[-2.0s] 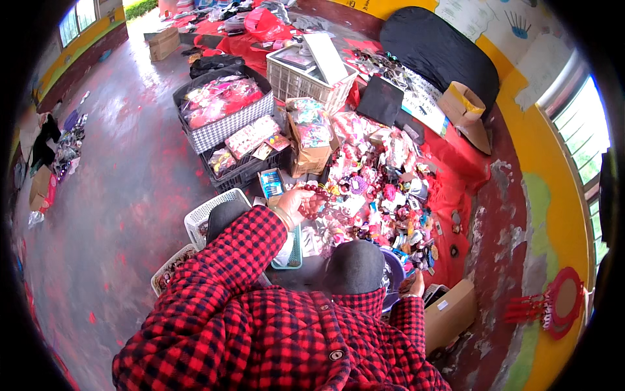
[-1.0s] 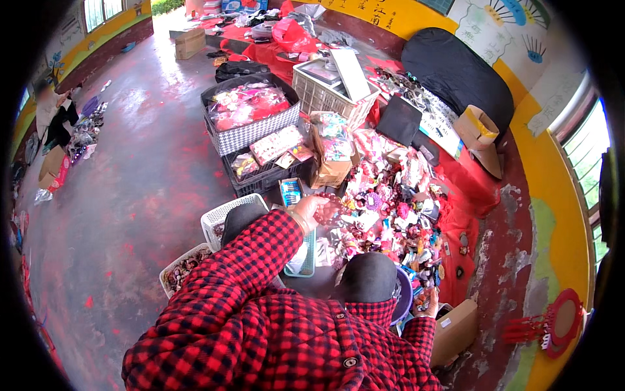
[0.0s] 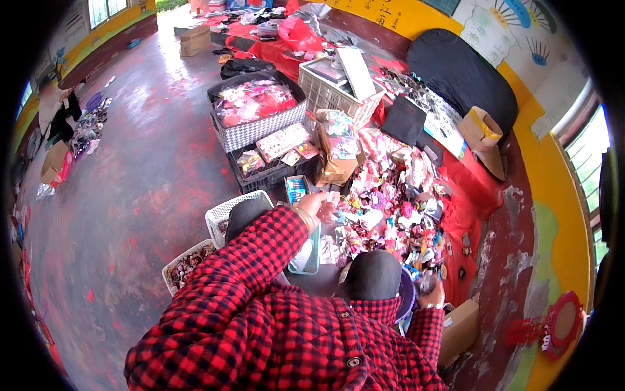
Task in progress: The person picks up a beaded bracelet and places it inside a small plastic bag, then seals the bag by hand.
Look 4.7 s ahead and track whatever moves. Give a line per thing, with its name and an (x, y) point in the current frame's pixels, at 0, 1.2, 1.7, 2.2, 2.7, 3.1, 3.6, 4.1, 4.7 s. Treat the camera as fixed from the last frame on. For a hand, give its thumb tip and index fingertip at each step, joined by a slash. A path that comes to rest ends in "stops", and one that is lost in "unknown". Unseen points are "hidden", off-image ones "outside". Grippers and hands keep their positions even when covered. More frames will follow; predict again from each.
dark red beaded bracelet: (325, 209) (332, 196) (338, 186) (327, 197) (341, 198) (330, 196) (343, 217) (344, 211) (345, 199)
gray-brown cloth: (426, 282) (368, 207) (347, 207) (346, 208) (359, 215) (363, 200) (347, 184) (355, 221) (357, 208)
left hand: (327, 192)/(330, 199) (340, 184)/(340, 187) (345, 191)/(345, 192) (336, 183)/(337, 185) (350, 204)/(348, 203) (336, 185)/(337, 184) (349, 209)/(359, 204) (351, 200)/(354, 203) (345, 179)/(351, 194)
right hand: (438, 276)/(434, 274) (384, 192)/(381, 191) (365, 193)/(361, 201) (359, 198)/(350, 194) (359, 200)/(355, 198) (380, 193)/(374, 189) (349, 203)/(347, 190) (355, 191)/(357, 197) (361, 189)/(355, 188)

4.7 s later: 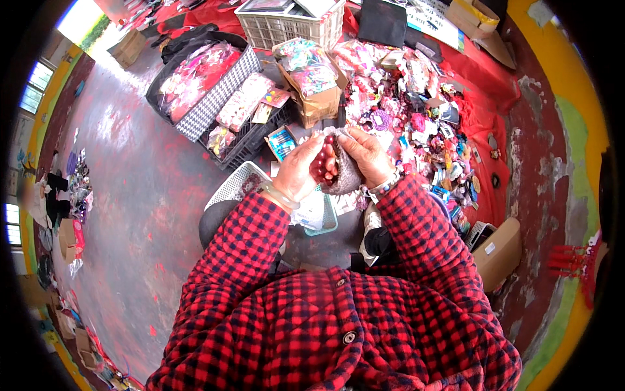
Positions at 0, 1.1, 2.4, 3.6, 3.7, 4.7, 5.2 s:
dark red beaded bracelet: (323, 161) (328, 174) (327, 161) (328, 163) (326, 162) (321, 144) (334, 174)
gray-brown cloth: (345, 166) (346, 180) (353, 164) (347, 164) (346, 164) (346, 165) (352, 190)
left hand: (314, 135)/(329, 151) (330, 146)/(333, 152) (317, 137)/(333, 148) (321, 133)/(327, 152) (317, 131)/(325, 149) (301, 127)/(316, 134) (325, 140)/(336, 160)
right hand: (342, 139)/(334, 140) (347, 134)/(344, 141) (375, 116)/(361, 128) (358, 125)/(344, 126) (361, 124)/(346, 124) (359, 123)/(339, 125) (341, 139)/(340, 146)

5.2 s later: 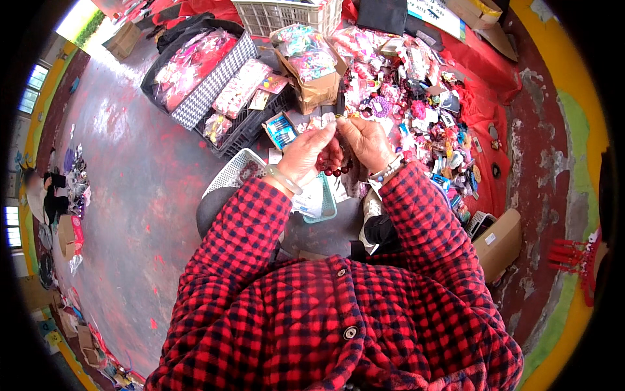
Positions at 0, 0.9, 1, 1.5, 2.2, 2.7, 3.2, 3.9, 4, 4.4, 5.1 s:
dark red beaded bracelet: (334, 159) (325, 145) (327, 134) (321, 145) (316, 127) (332, 144) hidden hidden hidden (341, 131) (342, 131)
gray-brown cloth: (353, 176) (349, 159) (350, 157) (338, 173) (370, 113) (333, 101) (320, 105) (311, 114) (322, 109) (354, 137) (356, 121)
left hand: (325, 124)/(336, 145) (315, 115)/(322, 135) (299, 108)/(310, 127) (305, 116)/(317, 146) (288, 108)/(314, 106) (324, 132)/(337, 113) (309, 118)/(331, 106) (318, 120)/(339, 113) (322, 121)/(340, 114) (315, 118)/(338, 111) (330, 119)/(337, 115)
right hand: (341, 123)/(340, 131) (351, 113)/(341, 126) (358, 110)/(344, 118) (336, 128)/(326, 129) (397, 93)/(378, 91) (334, 120)/(333, 96) (321, 132)/(318, 107) (321, 136)/(316, 111) (328, 126)/(329, 103) (363, 102)/(348, 101) (353, 111)/(349, 108)

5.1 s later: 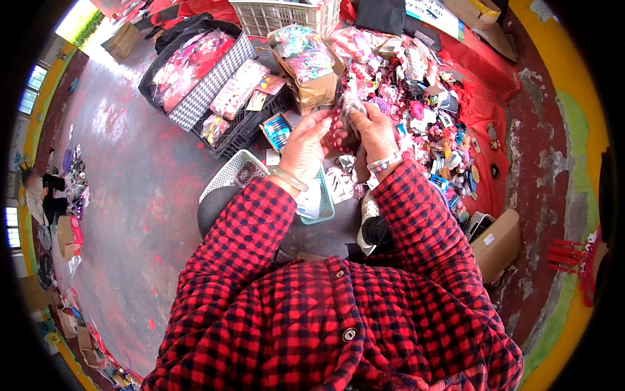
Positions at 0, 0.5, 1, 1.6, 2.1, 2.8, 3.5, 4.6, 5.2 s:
dark red beaded bracelet: (338, 132) (326, 134) (330, 154) (314, 133) (322, 143) (289, 147) (295, 160) (337, 149) (333, 150)
gray-brown cloth: (353, 122) (353, 142) (347, 148) (342, 152) (362, 147) (447, 275) hidden hidden hidden
left hand: (325, 120)/(333, 116) (302, 111)/(314, 124) (316, 119)/(331, 139) (303, 113)/(321, 127) (304, 110)/(311, 131) (287, 127)/(293, 133) (298, 143)/(305, 150) unknown
right hand: (349, 112)/(345, 109) (351, 109)/(338, 118) (338, 119)/(332, 129) (347, 111)/(327, 116) (379, 102)/(367, 113) (463, 273)/(462, 266) (427, 180)/(428, 163) (346, 140)/(343, 145) (343, 141)/(339, 144)

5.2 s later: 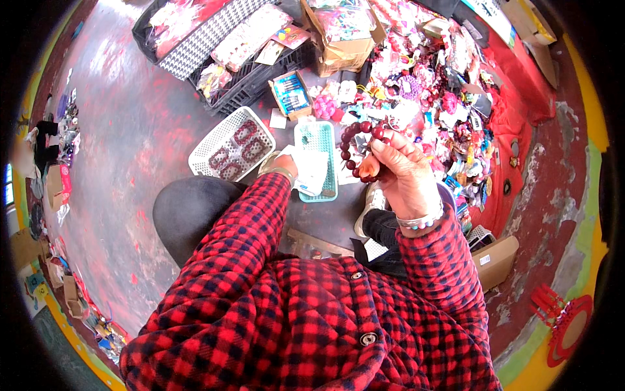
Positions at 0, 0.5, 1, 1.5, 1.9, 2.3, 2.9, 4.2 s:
dark red beaded bracelet: (363, 151) (368, 154) (366, 150) (391, 153) (382, 206) (397, 182) hidden hidden
small clear plastic bag: hidden hidden hidden (306, 104) (348, 94) (356, 99) (360, 120) (361, 117)
right hand: (380, 142)/(373, 144) (378, 144)/(372, 151) (362, 145)/(358, 135) (410, 152)/(406, 130) (379, 151)/(377, 157) (403, 131)/(399, 128) (370, 140)/(378, 130) (363, 132)/(361, 133)

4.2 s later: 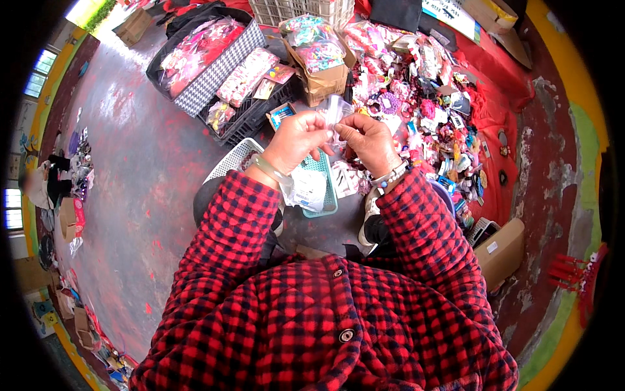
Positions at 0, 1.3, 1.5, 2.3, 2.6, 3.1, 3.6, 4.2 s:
small clear plastic bag: (333, 119) (334, 131) (334, 125) (322, 116) (332, 104) (337, 113) (334, 118) (336, 122)
left hand: (330, 133)/(332, 134) (332, 145)/(338, 153) (322, 141)/(322, 143) (312, 112)/(321, 119) (324, 123)/(326, 126) (333, 135)/(333, 138) (334, 137)/(333, 141) (333, 144)/(329, 144)
right hand: (336, 130)/(336, 133) (342, 141)/(341, 140) (349, 133)/(345, 119) (343, 139)/(341, 129) (342, 132)/(341, 123) (344, 138)/(346, 136) (342, 142)/(344, 141) (344, 144)/(345, 142)

